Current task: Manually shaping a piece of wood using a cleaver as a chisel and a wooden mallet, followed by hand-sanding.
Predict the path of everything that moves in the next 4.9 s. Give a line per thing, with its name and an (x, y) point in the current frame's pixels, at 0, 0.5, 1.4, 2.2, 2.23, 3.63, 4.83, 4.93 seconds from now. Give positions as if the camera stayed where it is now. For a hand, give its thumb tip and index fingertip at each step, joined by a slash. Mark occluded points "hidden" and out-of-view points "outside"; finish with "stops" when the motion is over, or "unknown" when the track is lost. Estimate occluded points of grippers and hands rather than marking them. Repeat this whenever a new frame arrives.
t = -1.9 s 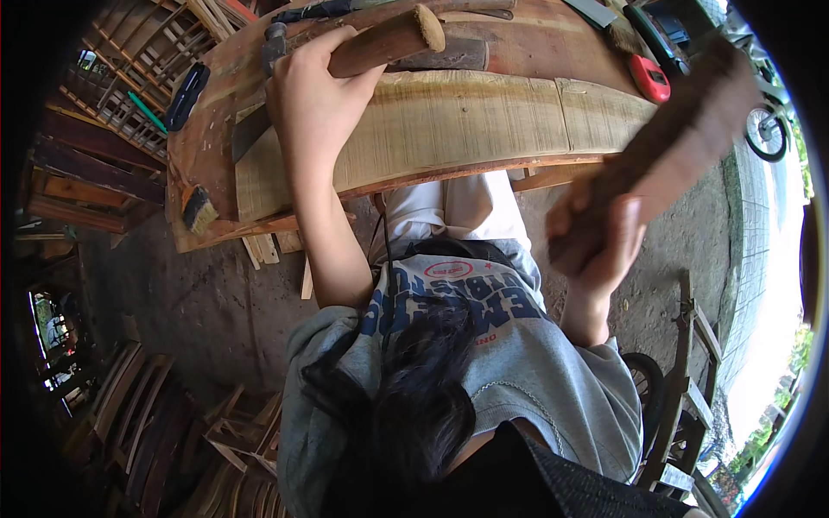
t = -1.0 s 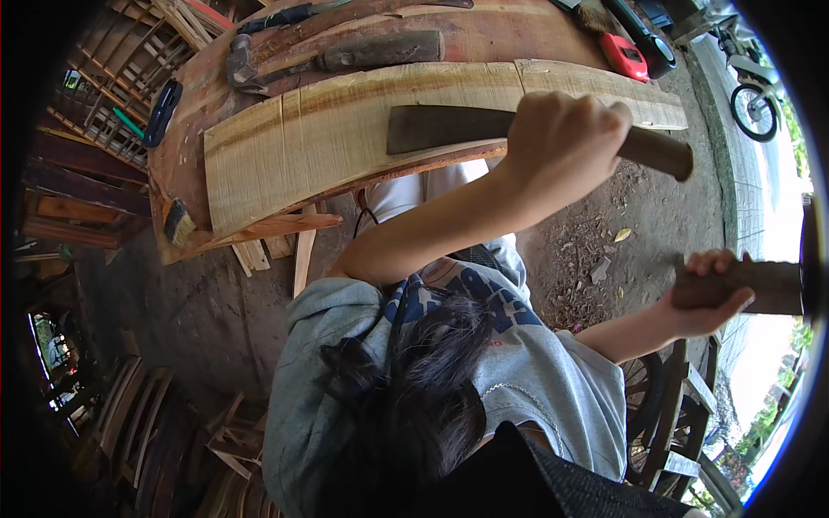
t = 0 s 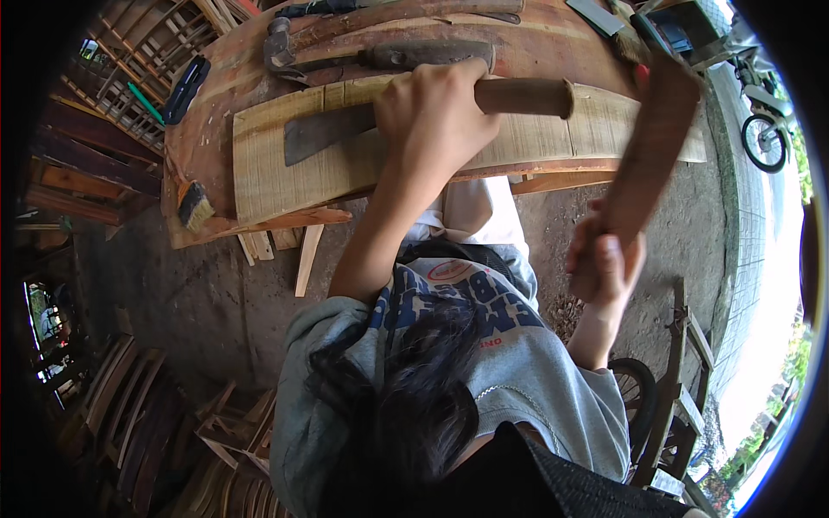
wide chisel with wooden handle: (427, 106) (405, 101) (348, 98) (601, 205) (603, 204) (451, 146) (323, 132) (312, 130)
wooden block mallet: (644, 175) (706, 229) (545, 151) (724, 255) (729, 271) (621, 196) (681, 186) (653, 203)
left hand: (493, 105)/(483, 88) (455, 98)/(446, 64) (405, 85)/(389, 61) (646, 238)/(645, 228) (647, 238)/(647, 227) (501, 127)/(500, 103) (366, 114)/(347, 104) (360, 114)/(341, 105)
right hand: (625, 239)/(611, 196) (692, 240)/(659, 185) (550, 216)/(531, 186) (707, 271)/(696, 241) (720, 283)/(712, 254) (670, 290)/(652, 240) (628, 234)/(605, 181) (569, 249)/(557, 190)

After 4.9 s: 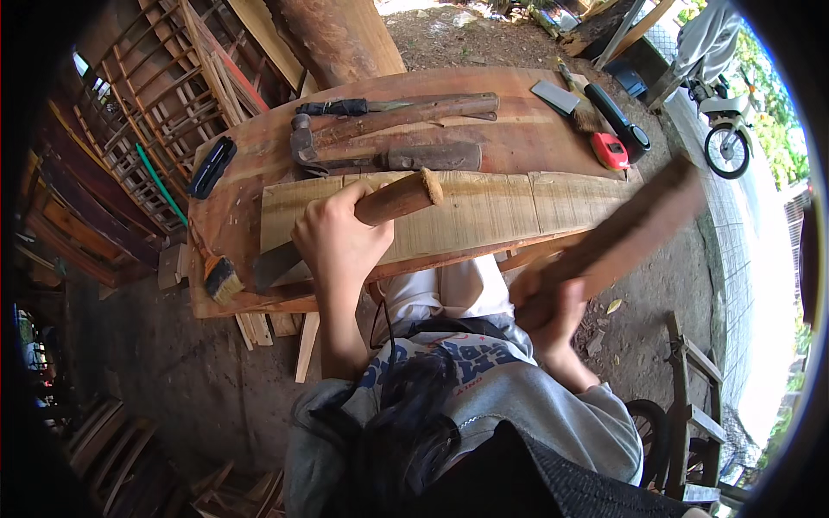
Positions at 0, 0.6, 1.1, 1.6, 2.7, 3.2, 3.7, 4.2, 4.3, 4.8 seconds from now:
wide chisel with wooden handle: (346, 219) (373, 246) (532, 233) (467, 212) (366, 206) (339, 207) (398, 231) (529, 206) (526, 205) (480, 176)
wooden block mallet: (613, 246) (572, 209) (729, 326) (693, 303) (602, 241) (513, 219) (611, 213) (724, 345) (693, 333) (620, 235)
left hand: (385, 207)/(369, 199) (420, 228)/(410, 224) (581, 246)/(580, 235) (511, 209)/(512, 189) (406, 193)/(400, 179) (379, 193)/(369, 181) (444, 222)/(444, 209) (575, 228)/(570, 221) (570, 222)/(567, 214) (525, 184)/(521, 172)
right hand: (555, 294)/(541, 255) (553, 270)/(542, 240) (724, 333)/(719, 302) (665, 312)/(651, 284) (567, 286)/(538, 256) (529, 280)/(506, 247) (573, 279)/(572, 243) (714, 351)/(713, 313) (675, 341)/(670, 302) (617, 286)/(595, 264)

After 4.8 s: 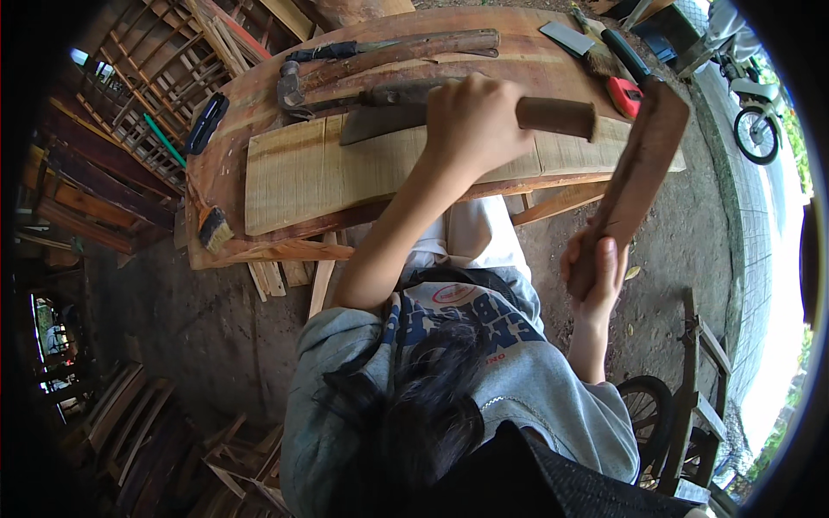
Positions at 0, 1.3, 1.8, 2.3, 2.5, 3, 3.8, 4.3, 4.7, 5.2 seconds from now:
wide chisel with wooden handle: (469, 111) (370, 106) (341, 106) (540, 169) (543, 159) (531, 149) (510, 123) (475, 120) (454, 115) (443, 112)
wooden block mallet: (635, 185) (685, 204) (484, 156) (685, 199) (747, 261) (736, 277) (754, 231) (630, 141) (640, 119) (720, 181)
left hand: (522, 120)/(517, 107) (417, 97)/(408, 82) (378, 87)/(364, 77) (603, 190)/(592, 173) (598, 177)/(592, 162) (590, 156)/(587, 138) (563, 114)/(554, 105) (525, 112)/(513, 99) (504, 107)/(492, 92) (485, 103)/(471, 81)
right hand: (629, 245)/(605, 217) (642, 226)/(604, 178) (512, 222)/(502, 193) (670, 238)/(648, 219) (730, 286)/(712, 247) (714, 295)/(702, 255) (743, 242)/(716, 197) (655, 204)/(626, 187) (681, 180)/(639, 163) (680, 203)/(645, 175)

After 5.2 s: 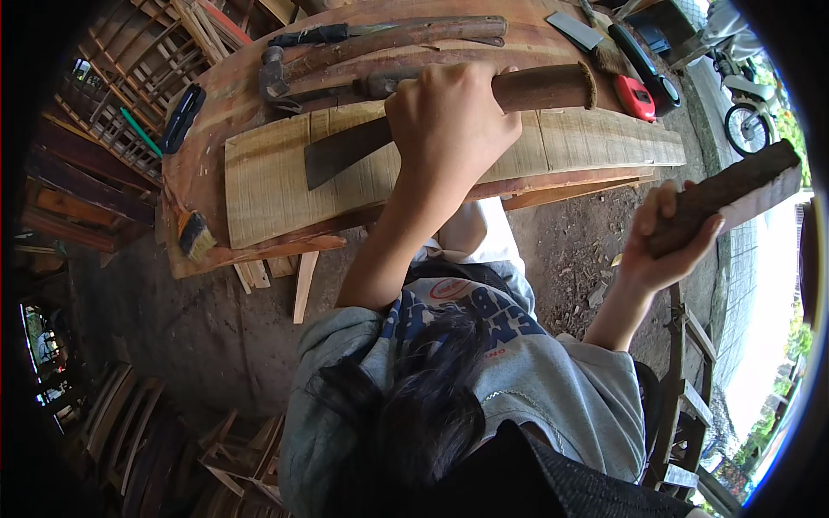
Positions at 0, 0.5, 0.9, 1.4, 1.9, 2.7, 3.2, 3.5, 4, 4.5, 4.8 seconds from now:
wide chisel with wooden handle: (447, 109) (400, 115) (364, 121) (337, 122) (315, 126) (564, 186) (492, 169) (427, 158) (377, 164) (319, 142) (511, 129)
wooden block mallet: (725, 201) (567, 144) (595, 130) (682, 177) (463, 156) (738, 370) (697, 296) (707, 271) (553, 169) (551, 148) (675, 176)
left hand: (493, 101)/(479, 76) (443, 99)/(430, 88) (417, 107)/(402, 93) (375, 109)/(362, 106) (352, 109)/(343, 101) (615, 209)/(610, 198) (539, 169)/(539, 151) (490, 136)/(468, 140) (420, 140)/(408, 129) (356, 121)/(343, 114) (550, 122)/(545, 105)
right hand: (685, 217)/(652, 185) (602, 211)/(564, 187) (601, 206)/(564, 187) (634, 221)/(595, 181) (484, 227)/(481, 200) (729, 369)/(729, 336) (660, 304)/(647, 269) (675, 283)/(653, 236) (573, 277)/(548, 221) (527, 260)/(530, 203) (632, 235)/(615, 198)

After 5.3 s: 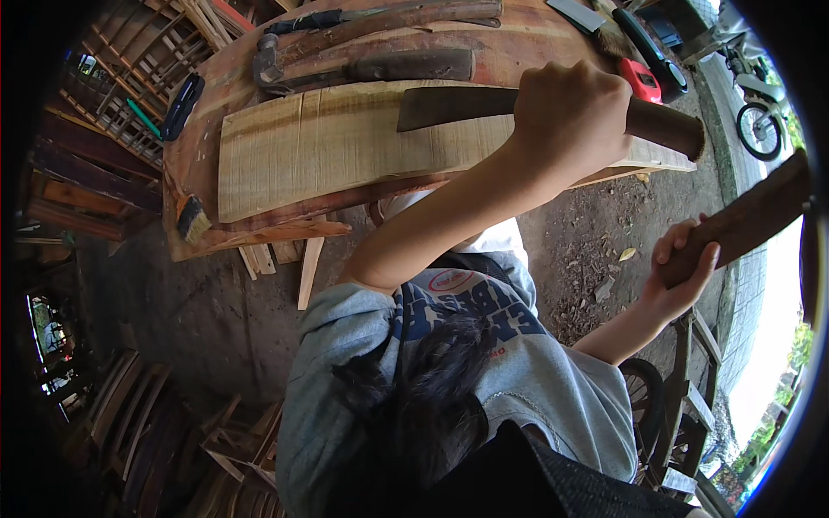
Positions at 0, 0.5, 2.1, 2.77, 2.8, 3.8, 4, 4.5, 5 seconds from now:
wide chisel with wooden handle: (554, 106) (550, 103) (541, 96) (533, 98) (529, 97) (459, 87) (459, 98) (361, 93) (324, 101)
wooden block mallet: (738, 225) (740, 195) (760, 202) (753, 237) (731, 194) (635, 126) (703, 143) (648, 99) (490, 113)
left hand: (609, 123)/(602, 111) (603, 113)/(599, 99) (594, 99)/(587, 87) (583, 104)/(581, 89) (577, 102)/(577, 86) (518, 96)/(510, 78) (506, 106)/(501, 88) (416, 84)/(414, 61) (365, 89)/(356, 69)
right hand: (714, 245)/(698, 211) (722, 241)/(699, 208) (736, 241)/(713, 202) (735, 256)/(715, 214) (706, 237)/(683, 203) (656, 188)/(634, 172) (665, 191)/(639, 163) (641, 168)/(599, 134) (522, 182)/(494, 168)

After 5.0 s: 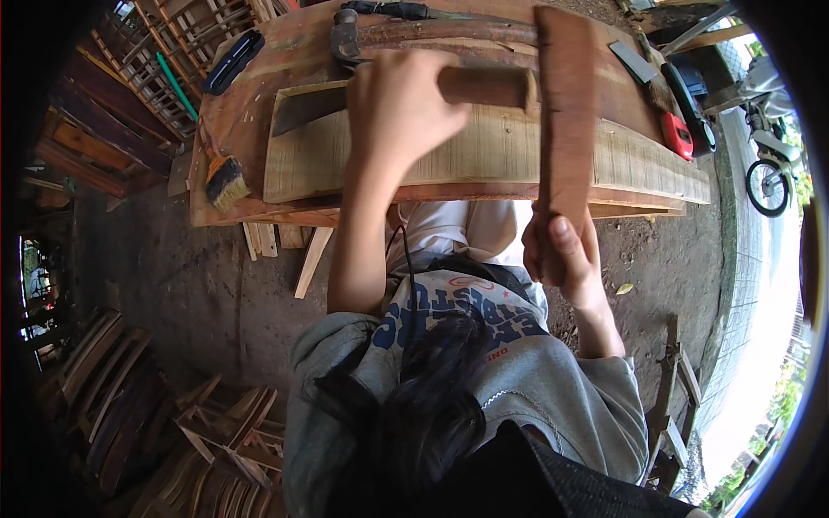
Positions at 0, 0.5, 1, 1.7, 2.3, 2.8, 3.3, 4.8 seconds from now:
wide chisel with wooden handle: (404, 91) (374, 77) (598, 192) (562, 156) (553, 140) (510, 124) (442, 113) (634, 213)
wooden block mallet: (566, 142) (638, 152) (752, 320) (712, 218) (690, 207) (748, 249) (604, 160) (744, 330)
left hand: (450, 90)/(443, 68) (431, 63)/(425, 52) (639, 227)/(640, 213) (611, 173)/(609, 150) (599, 154)/(590, 138) (560, 129)/(551, 117) (492, 112)/(485, 95) (675, 235)/(669, 229)
right hand: (590, 211)/(556, 192) (624, 217)/(592, 194) (751, 332)/(744, 289) (700, 286)/(674, 251) (685, 282)/(662, 245) (723, 272)/(699, 227) (632, 232)/(598, 202) (724, 357)/(714, 321)

